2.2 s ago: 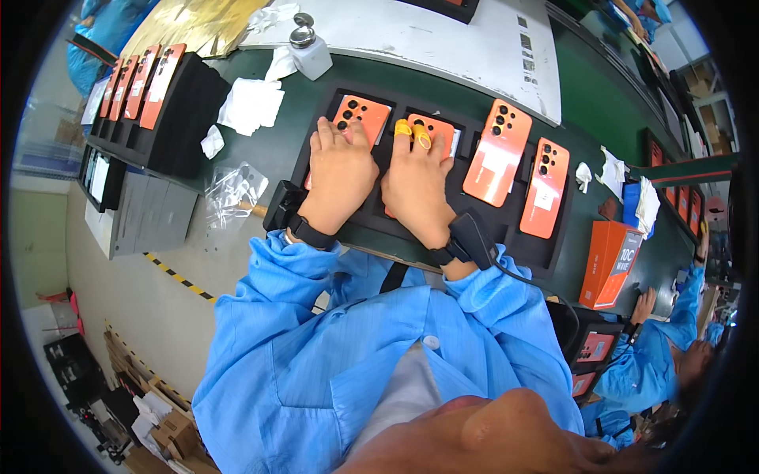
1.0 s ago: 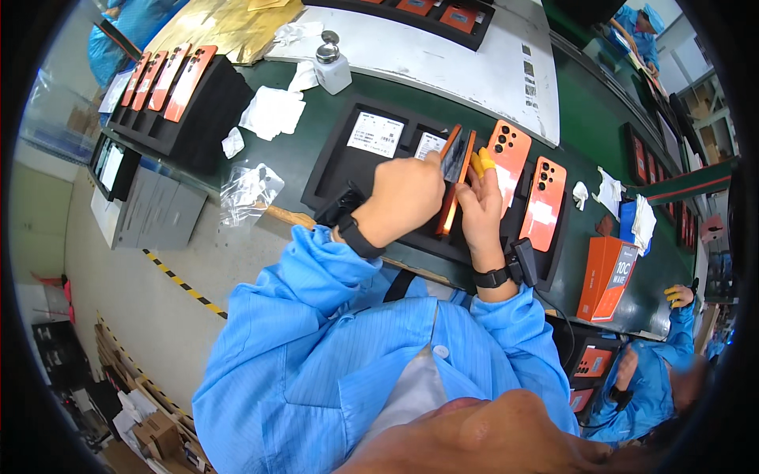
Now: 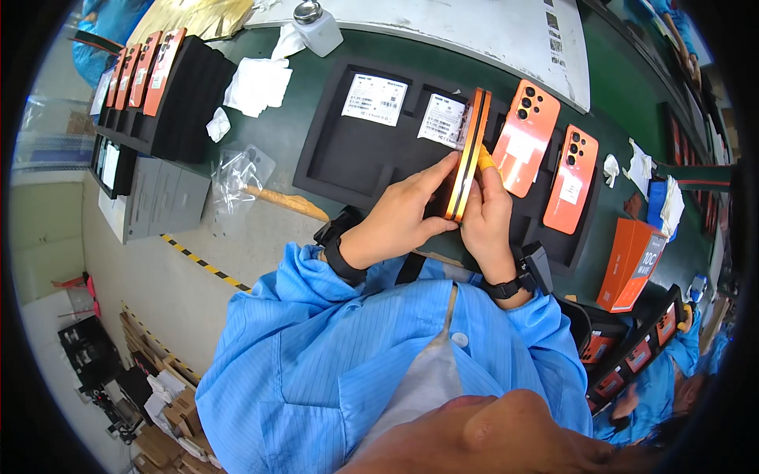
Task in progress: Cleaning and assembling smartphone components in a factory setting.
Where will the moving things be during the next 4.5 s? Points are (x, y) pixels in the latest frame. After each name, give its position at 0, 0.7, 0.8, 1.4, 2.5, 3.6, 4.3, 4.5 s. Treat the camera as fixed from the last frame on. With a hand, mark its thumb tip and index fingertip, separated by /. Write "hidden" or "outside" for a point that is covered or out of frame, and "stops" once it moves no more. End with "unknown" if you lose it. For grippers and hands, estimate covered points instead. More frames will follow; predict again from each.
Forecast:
orange smartphone: (466, 154) (461, 148) (464, 148) (473, 139) (467, 147) (468, 160) (480, 146) (484, 138)
orange smartphone: (474, 156) (471, 151) (473, 152) (490, 145) (480, 153) (482, 164) (500, 156) (503, 147)
left hand: (454, 228)/(454, 152) (440, 174)/(459, 129) (436, 175)/(457, 128) (444, 170)/(457, 124) (434, 183)/(460, 145) (443, 199)/(467, 141) (444, 180)/(466, 122) (461, 185)/(472, 111)
right hand: (472, 177)/(475, 146) (473, 161)/(468, 133) (473, 164)/(470, 134) (476, 169)/(490, 129) (465, 187)/(477, 144) (479, 180)/(480, 150) (488, 172)/(498, 141) (490, 166)/(498, 136)

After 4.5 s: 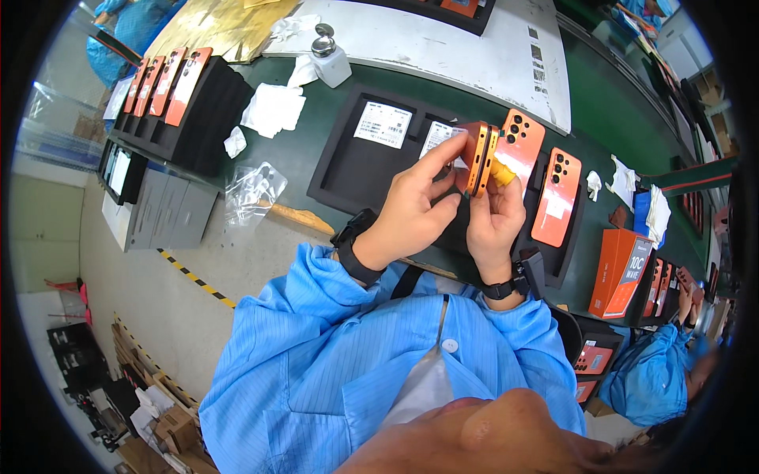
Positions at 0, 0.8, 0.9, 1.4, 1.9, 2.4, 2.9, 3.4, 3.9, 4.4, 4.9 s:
orange smartphone: (473, 159) (472, 152) (474, 152) (422, 105) (396, 126) (394, 144) stops
orange smartphone: (486, 161) (491, 153) (492, 152) (510, 145) (453, 150) (455, 166) stops
left hand: (453, 198)/(461, 134) (474, 186)/(486, 109) (466, 180)/(485, 110) (394, 118)/(399, 95) (352, 155)/(372, 145) (335, 182)/(349, 150) (416, 198)/(433, 162) (473, 232)/(487, 194) (485, 274)/(506, 259) (492, 279)/(510, 267) (492, 272)/(510, 262)
right hand: (478, 182)/(485, 156) (490, 170)/(488, 144) (486, 166)/(486, 139) (544, 153)/(535, 147) (446, 206)/(448, 183) (523, 246)/(533, 227) (550, 242)/(566, 223) (535, 254)/(553, 234) (538, 255)/(538, 243) (518, 257)/(521, 243) (514, 251)/(516, 241)

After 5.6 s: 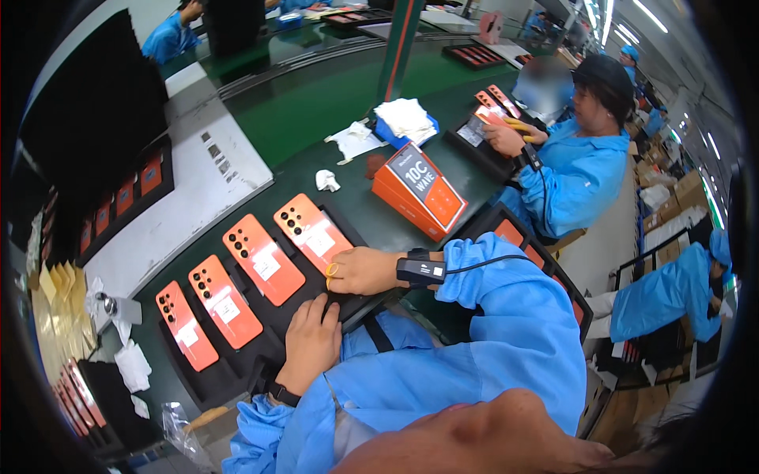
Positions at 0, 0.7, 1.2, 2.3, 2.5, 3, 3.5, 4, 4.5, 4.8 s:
clear plastic film: hidden (316, 233) (334, 65) (219, 304) (222, 305) (234, 307) (310, 309) (243, 301) (194, 352) (166, 362)
clear plastic film: hidden hidden hidden (272, 259) (272, 259) (272, 259) (271, 249) (236, 285) hidden hidden
left hand: (336, 326)/(334, 303) (358, 307)/(347, 281) (369, 312)/(351, 272) (219, 317)/(210, 300) (224, 316)/(207, 301) (245, 318)/(239, 300) (305, 321)/(297, 319) (230, 311)/(263, 300) (187, 358)/(170, 341) (189, 368)/(152, 349)
right hand: (343, 290)/(335, 284) (341, 259)/(342, 257) (330, 63)/(331, 67) (314, 293)/(292, 275) (293, 309)/(282, 304) (299, 303)/(289, 303) (286, 260)/(286, 264) (272, 309)/(250, 310) (250, 332)/(228, 322) (253, 346)/(240, 344)

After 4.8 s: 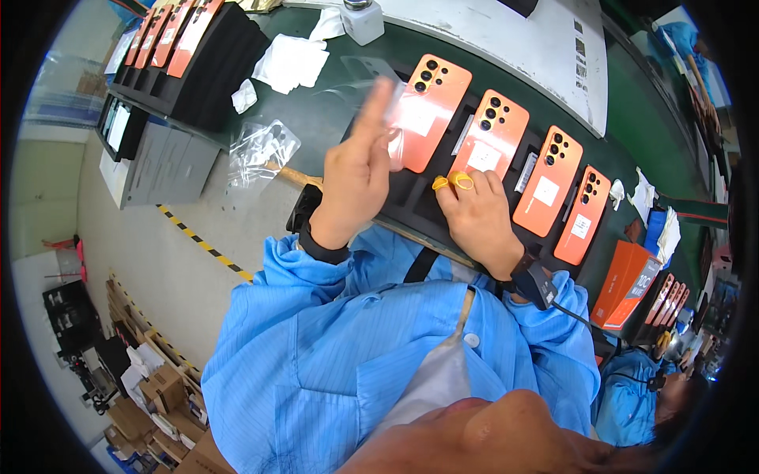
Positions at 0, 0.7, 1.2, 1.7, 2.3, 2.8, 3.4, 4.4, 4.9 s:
clear plastic film: (368, 109) (421, 110) (444, 129) (322, 112) (291, 108) (334, 101) (354, 99) (343, 170) hidden
clear plastic film: (487, 146) (496, 139) (601, 29) hidden hidden hidden hidden hidden hidden
clear plastic film: hidden hidden hidden (418, 107) (418, 107) (432, 102) (431, 91) hidden hidden
left hand: (380, 142)/(375, 85) (465, 192)/(463, 123) (471, 176)/(460, 119) (307, 118)/(269, 85) (309, 124)/(319, 102) (345, 132)/(352, 104) (382, 138)/(364, 86) (328, 173)/(311, 124) (257, 169)/(224, 161)
right hand: (449, 200)/(442, 184) (501, 154)/(497, 155) (583, 111)/(577, 91) (430, 160)/(443, 122) (384, 159)/(383, 145) (370, 156)/(373, 147) (413, 101)/(415, 103) (466, 203)/(468, 190) (453, 209)/(456, 204)

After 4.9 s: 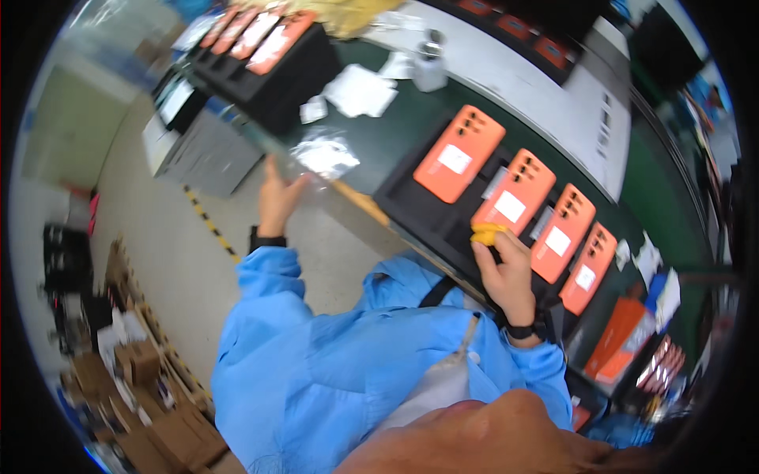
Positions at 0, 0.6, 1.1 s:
left hand: (307, 176)/(278, 161) (482, 269)/(486, 261) (484, 276)/(478, 265)
right hand: (477, 244)/(480, 240) (588, 305)/(591, 305) (620, 258)/(627, 257)

